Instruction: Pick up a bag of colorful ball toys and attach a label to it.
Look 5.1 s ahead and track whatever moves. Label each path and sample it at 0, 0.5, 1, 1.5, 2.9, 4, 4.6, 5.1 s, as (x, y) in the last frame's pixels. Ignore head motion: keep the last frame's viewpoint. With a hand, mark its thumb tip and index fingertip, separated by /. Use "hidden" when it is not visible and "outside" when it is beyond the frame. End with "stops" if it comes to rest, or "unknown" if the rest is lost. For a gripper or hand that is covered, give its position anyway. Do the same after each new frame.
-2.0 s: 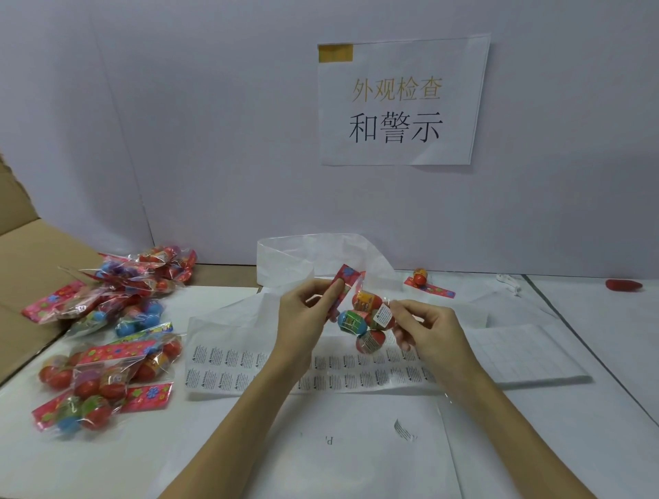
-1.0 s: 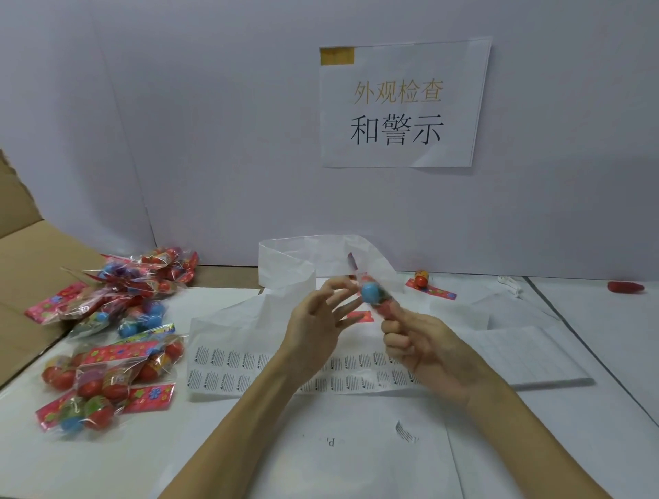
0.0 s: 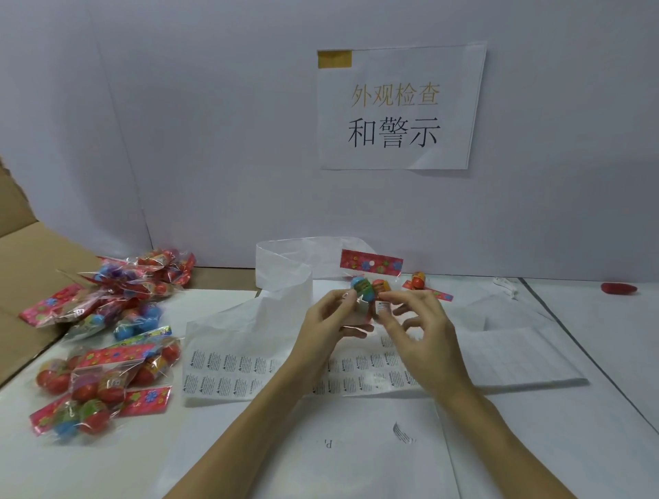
bag of red, green and blue ball toys: (369, 283) (383, 294) outside hidden hidden hidden hidden hidden
bag of red, blue and purple ball toys: (137, 284) (137, 284) (137, 284) (137, 284) (334, 276) (356, 283) (350, 297) (346, 294)
left hand: (352, 290)/(365, 295) (368, 305)/(375, 303) (509, 235)/(543, 196) (326, 298)/(330, 290) (347, 273)/(347, 264) (344, 275)/(321, 247) (327, 276)/(330, 279) (323, 271)/(329, 282)
right hand: (380, 312)/(383, 293) (402, 299)/(394, 301) outside/(612, 263) (354, 319)/(351, 338) (381, 290)/(363, 299) (384, 278)/(379, 283) (382, 283)/(360, 294) (365, 305)/(355, 295)

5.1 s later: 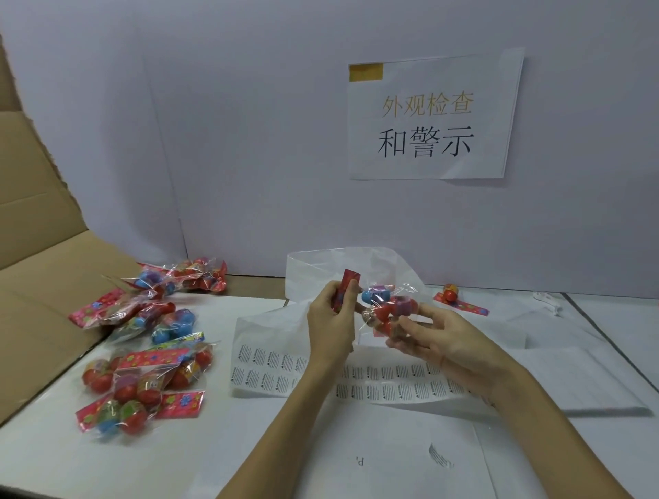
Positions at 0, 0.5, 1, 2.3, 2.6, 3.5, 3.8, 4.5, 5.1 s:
bag of red, blue and purple ball toys: (380, 306) (386, 296) (371, 304) (401, 293) (392, 292) (393, 308) (407, 312) (383, 293) (383, 304)
left hand: (353, 281)/(359, 292) (363, 288)/(364, 285) (360, 280)/(376, 289) (382, 297)/(367, 277) (375, 292)/(371, 280) (398, 311)/(387, 283) (397, 302)/(395, 290) (372, 318)/(393, 316) (395, 333)/(395, 330)
right hand: (398, 317)/(386, 307) (415, 295)/(397, 301) (379, 338)/(375, 307) (393, 311)/(385, 303) (397, 301)/(383, 307) (411, 291)/(430, 264) (428, 287)/(417, 287) (426, 314)/(417, 311) (413, 341)/(401, 328)

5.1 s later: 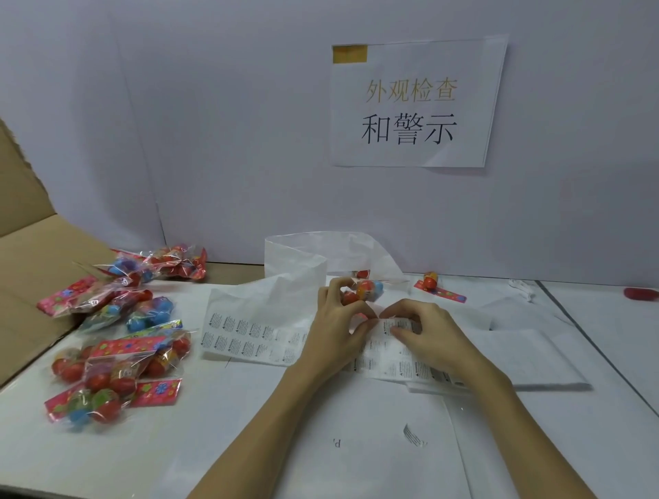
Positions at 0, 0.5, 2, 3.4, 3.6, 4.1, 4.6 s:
bag of red, blue and purple ball toys: (362, 290) (357, 294) (356, 285) (376, 289) (376, 286) (351, 280) (357, 279)
small white label: hidden hidden (386, 309) hidden (395, 276) (394, 276) (381, 292)
left hand: (375, 319)/(375, 316) (368, 315)/(369, 316) (363, 306)/(369, 304) (368, 288)/(376, 291) (361, 273)/(382, 283) (360, 287)/(359, 279) (368, 286)/(363, 276)
right hand: (393, 326)/(381, 314) (408, 325)/(384, 326) (392, 307)/(392, 306) (404, 272)/(394, 274) (401, 277)/(392, 272) (401, 276)/(398, 274) (391, 287)/(390, 288)

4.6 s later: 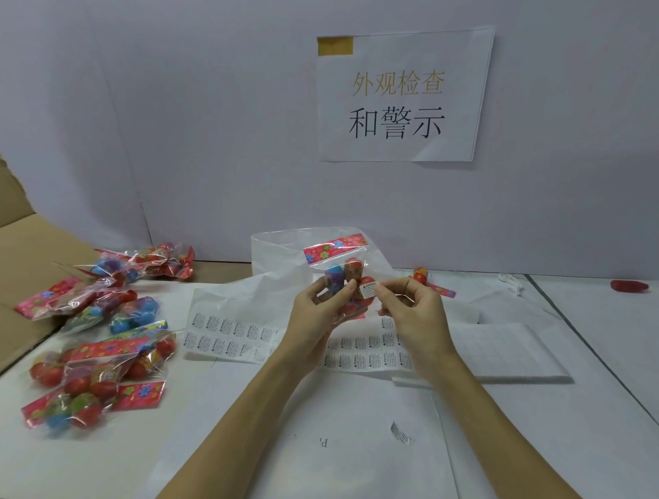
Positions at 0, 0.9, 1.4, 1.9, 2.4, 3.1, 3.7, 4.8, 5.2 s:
bag of red, blue and purple ball toys: (344, 276) (344, 275) (346, 275) (345, 272) (374, 280) (373, 275) (346, 311) (361, 273) (390, 269)
small white label: (369, 289) (368, 291) (369, 289) (370, 288) (380, 312) hidden hidden (369, 303) hidden
left hand: (355, 283)/(351, 272) (367, 289)/(352, 271) (367, 289)/(357, 274) (367, 289)/(355, 271) (375, 302)/(364, 283) (376, 298)/(373, 283) (327, 265)/(326, 268) (351, 281)/(353, 280) (341, 271)/(374, 277)
right hand: (378, 283)/(377, 284) (376, 286)/(375, 287) (369, 280)/(367, 281) (378, 281)/(366, 280) (381, 278)/(372, 274) (379, 285)/(383, 268) (366, 288)/(349, 287) (378, 289)/(387, 280) (373, 282)/(370, 276)

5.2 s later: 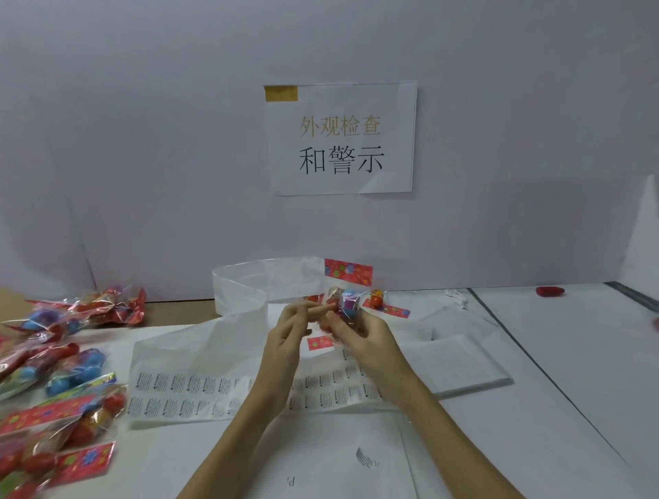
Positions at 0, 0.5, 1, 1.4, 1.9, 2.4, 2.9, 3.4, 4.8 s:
bag of red, blue and purple ball toys: (344, 297) outside hidden hidden hidden hidden hidden hidden hidden
bag of mostly red ball toys: (95, 306) (95, 306) (95, 306) (95, 306) (104, 304) (251, 271) (312, 312) (314, 334) (320, 360)
left hand: (298, 303)/(331, 306) (318, 293)/(340, 322) (296, 326)/(300, 325) (156, 305)/(150, 295) (125, 317)/(121, 305) (267, 280)/(259, 253) (297, 315)/(296, 295) (299, 317)/(295, 292) (310, 313)/(314, 320)
right hand: (329, 311)/(327, 305) outside/(611, 271) (327, 356)/(326, 369) (326, 358)/(324, 372) (327, 358)/(323, 373) (328, 359)/(325, 375) (352, 321)/(349, 315) (346, 316)/(340, 309) (349, 313)/(326, 334)

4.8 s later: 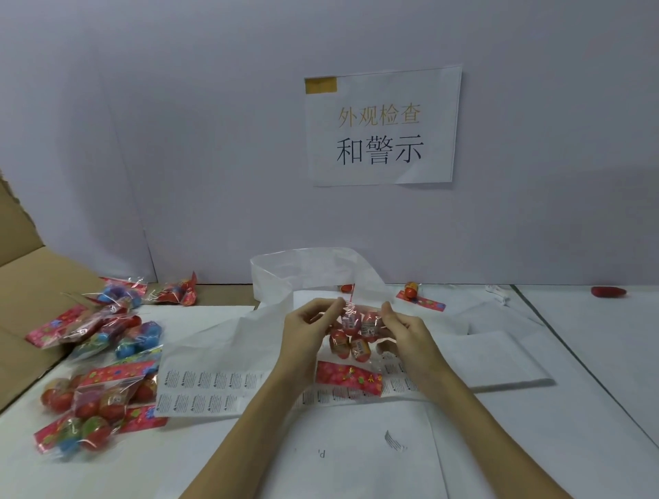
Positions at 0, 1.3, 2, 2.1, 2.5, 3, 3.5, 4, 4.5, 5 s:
bag of mostly red ball toys: (352, 345) (350, 336) (358, 306) (356, 308) (360, 307) (366, 308) (366, 314) (333, 302) (349, 304) (349, 308)
left hand: (343, 299)/(347, 307) (340, 298)/(341, 310) (334, 300)/(334, 301) (327, 297)/(328, 297) (342, 301)/(329, 294) (348, 300)/(354, 286) (357, 312)/(355, 295) (342, 306)/(319, 265) (361, 341)/(361, 337) (358, 338)/(355, 338)
right hand: (382, 301)/(358, 321) (375, 309)/(362, 314) (379, 306)/(380, 299) (361, 327)/(370, 302) (364, 322)/(374, 301) (376, 320)/(360, 325) (371, 316)/(361, 314) (381, 341)/(370, 319) (374, 347)/(372, 342) (377, 344)/(368, 338)

